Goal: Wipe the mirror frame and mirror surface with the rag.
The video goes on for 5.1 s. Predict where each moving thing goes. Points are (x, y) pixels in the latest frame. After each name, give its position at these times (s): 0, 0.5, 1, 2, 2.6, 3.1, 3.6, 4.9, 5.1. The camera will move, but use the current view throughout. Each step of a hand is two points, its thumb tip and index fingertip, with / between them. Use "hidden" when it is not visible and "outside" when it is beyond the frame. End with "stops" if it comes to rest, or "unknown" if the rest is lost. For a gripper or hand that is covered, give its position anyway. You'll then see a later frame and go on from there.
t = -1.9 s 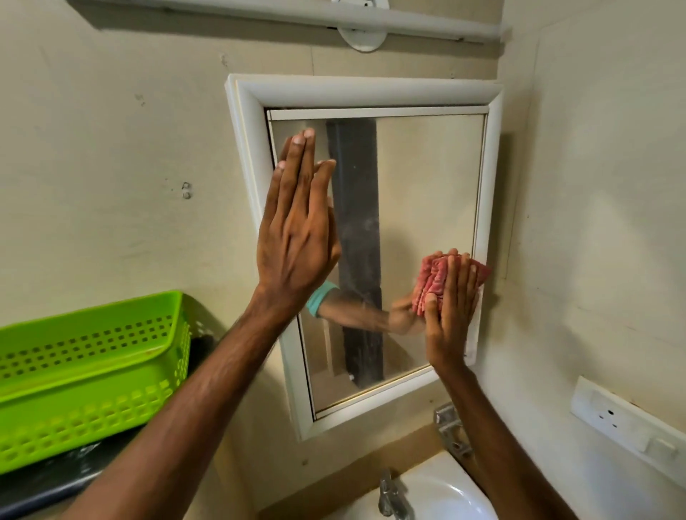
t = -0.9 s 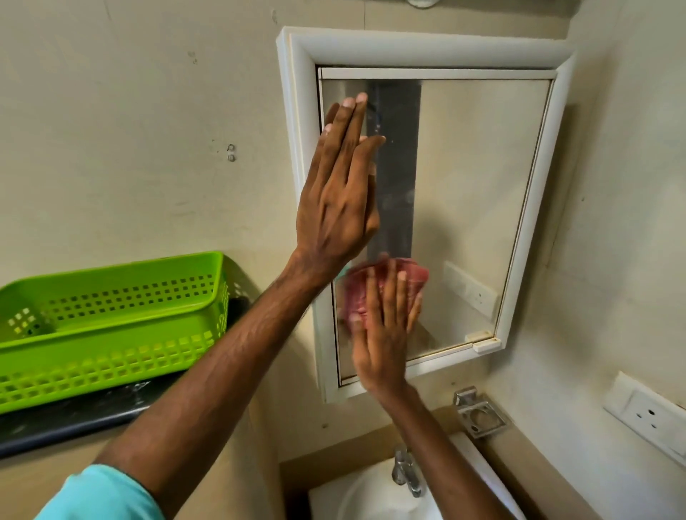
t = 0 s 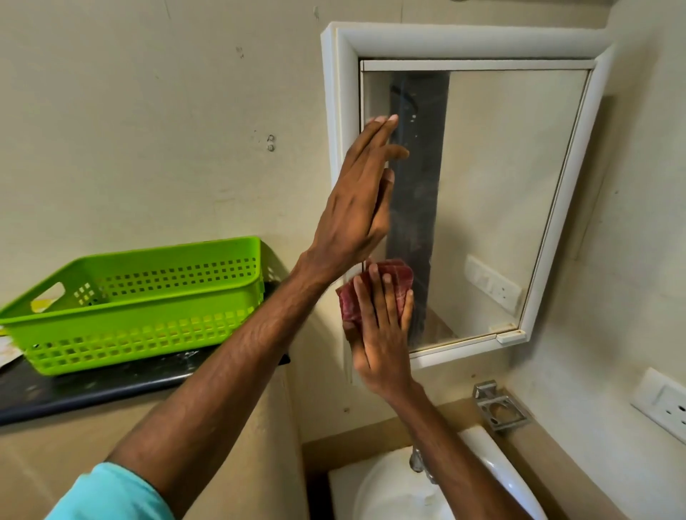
red checked rag: (375, 289) (374, 314) (380, 280) (464, 307) (511, 294) (528, 291) (530, 306) (501, 322) (475, 329)
left hand: (382, 174)/(397, 135) (389, 189)/(405, 173) (390, 195)/(405, 177) (435, 257)/(467, 203) (466, 257)/(476, 211) (508, 261)/(487, 209) (481, 267)/(480, 210) (457, 262)/(456, 209) (408, 266)/(423, 226)
right hand: (346, 320)/(366, 278) (340, 342)/(366, 300) (337, 308)/(365, 267) (431, 308)/(480, 293) (491, 293)/(530, 286) (514, 288)/(551, 286) (527, 304)/(554, 302) (499, 331)/(513, 327) (451, 345)/(487, 331)

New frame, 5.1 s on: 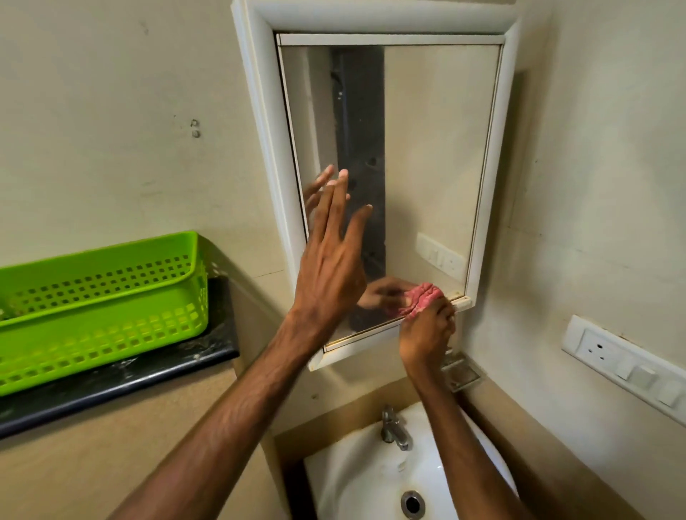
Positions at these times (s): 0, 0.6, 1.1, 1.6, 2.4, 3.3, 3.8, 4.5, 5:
red checked rag: (426, 301) (408, 312) (449, 288) (401, 313) (330, 280) (353, 313) (346, 341) (435, 329) (460, 319)
left hand: (351, 245)/(362, 205) (315, 253)/(271, 214) (319, 256)/(274, 213) (314, 260)/(274, 214) (296, 253)/(272, 215) (306, 269)/(276, 232) (308, 284)/(280, 250) (358, 331)/(298, 291) (360, 333)/(301, 292)
right hand: (405, 319)/(437, 301) (393, 323)/(419, 297) (432, 295)/(446, 270) (384, 330)/(399, 297) (292, 330)/(306, 289) (319, 350)/(332, 313) (330, 387)/(310, 353) (428, 333)/(461, 314) (466, 314)/(463, 302)

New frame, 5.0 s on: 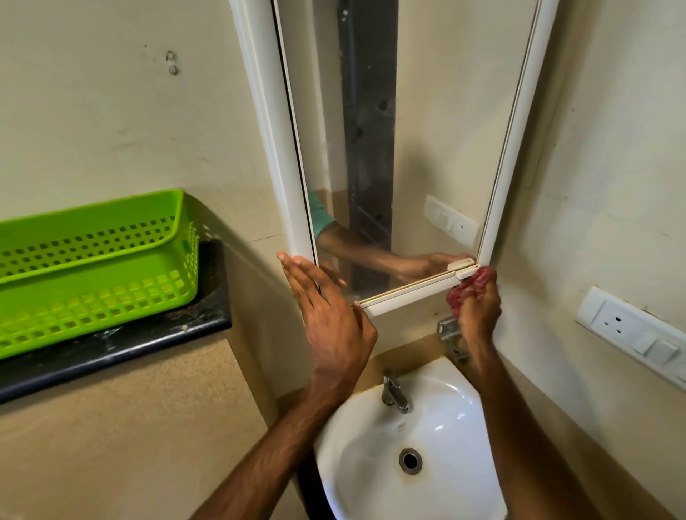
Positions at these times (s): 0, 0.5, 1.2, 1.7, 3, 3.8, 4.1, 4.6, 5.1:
red checked rag: (469, 288) (372, 316) (463, 241) (419, 226) (513, 79) outside (289, 13) outside (528, 10)
left hand: (363, 303)/(300, 259) (334, 314)/(301, 255) (316, 314)/(295, 244) (300, 290)/(289, 218) (304, 143)/(279, 58) (278, 111)/(241, 14) (287, 99)/(226, 25) (294, 124)/(241, 25) (300, 128)/(246, 29)
right hand: (476, 283)/(474, 271) (371, 323)/(390, 294) (459, 246)/(485, 223) (408, 237)/(421, 199) (502, 88)/(530, 37) outside (286, 58)/outside outside (524, 13)/outside

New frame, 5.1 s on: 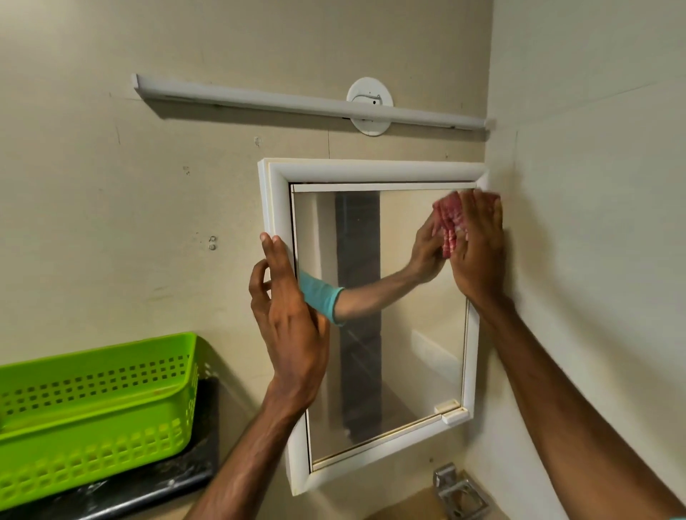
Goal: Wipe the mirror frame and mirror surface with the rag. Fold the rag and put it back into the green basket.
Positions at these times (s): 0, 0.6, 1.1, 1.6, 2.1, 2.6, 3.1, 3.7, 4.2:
red checked rag: (465, 220) (457, 421) (387, 457) (354, 479) (333, 518) outside (64, 355) (110, 370) (120, 440)
left hand: (302, 300)/(273, 240) (304, 332)/(282, 260) (288, 391)/(277, 328) (369, 501)/(353, 465) outside/(330, 517) outside outside (68, 423)/(64, 415) (65, 435)/(93, 389)
right hand: (462, 222)/(471, 197) (458, 420)/(467, 399) (383, 444)/(384, 431) (361, 467)/(339, 448) outside/(335, 478) outside (126, 310)/(137, 285) (135, 352)/(95, 349) (145, 480)/(108, 418)

